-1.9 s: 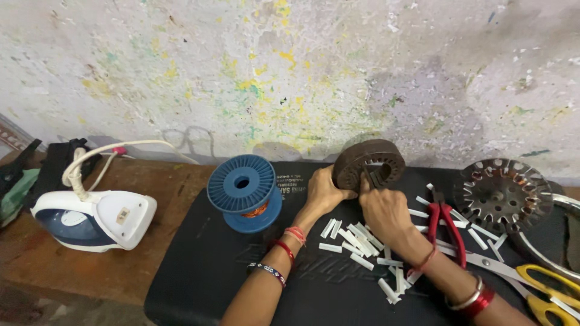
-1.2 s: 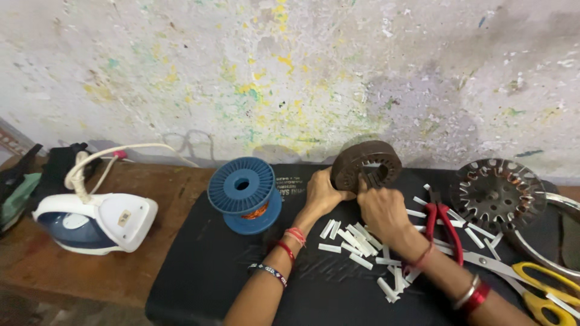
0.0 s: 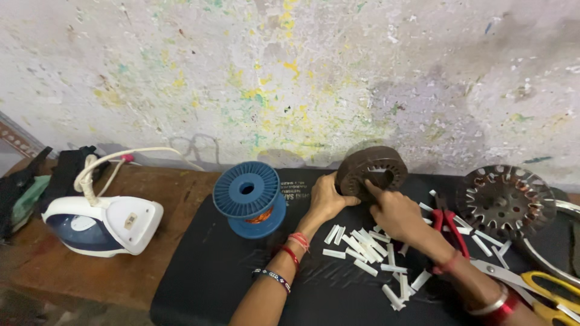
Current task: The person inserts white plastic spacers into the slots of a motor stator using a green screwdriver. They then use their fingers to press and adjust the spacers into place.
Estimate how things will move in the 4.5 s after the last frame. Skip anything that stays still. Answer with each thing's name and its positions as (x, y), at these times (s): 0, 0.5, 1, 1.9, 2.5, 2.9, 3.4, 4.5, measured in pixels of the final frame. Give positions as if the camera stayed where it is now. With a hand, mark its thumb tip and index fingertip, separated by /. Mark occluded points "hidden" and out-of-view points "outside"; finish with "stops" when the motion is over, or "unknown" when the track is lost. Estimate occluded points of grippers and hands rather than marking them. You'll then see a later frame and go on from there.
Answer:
right hand: (376, 208)/(369, 179) (368, 210)/(366, 184) (375, 213)/(374, 186) (378, 224)/(381, 186) (378, 215)/(379, 178) (382, 210)/(380, 175) (382, 211)/(380, 174) (383, 218)/(383, 182)

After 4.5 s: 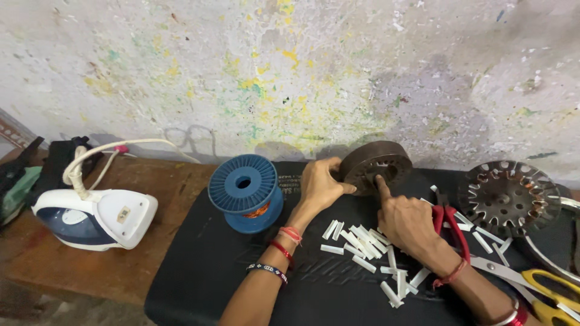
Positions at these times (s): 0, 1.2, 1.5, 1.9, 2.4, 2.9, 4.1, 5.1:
right hand: (383, 212)/(383, 175) (380, 214)/(379, 181) (378, 207)/(377, 171) (379, 205)/(378, 168) (383, 204)/(379, 171) (390, 209)/(385, 175) (385, 197)/(380, 166) (395, 198)/(386, 167)

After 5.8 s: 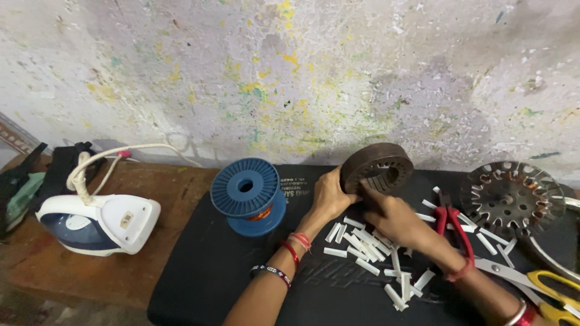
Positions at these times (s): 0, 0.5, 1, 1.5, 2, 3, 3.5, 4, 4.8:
right hand: (368, 214)/(364, 176) (372, 208)/(365, 175) (397, 203)/(390, 174) (379, 202)/(372, 171) (375, 215)/(369, 175) (393, 210)/(380, 179) (382, 204)/(373, 171) (380, 215)/(366, 179) (376, 213)/(368, 176)

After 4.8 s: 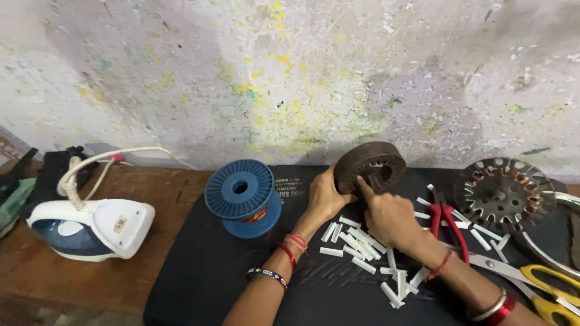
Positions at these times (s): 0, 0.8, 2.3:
left hand: (356, 196)/(346, 163) (354, 189)/(340, 143) (359, 197)/(350, 176)
right hand: (371, 210)/(362, 174) (388, 203)/(378, 169) (381, 221)/(369, 179)

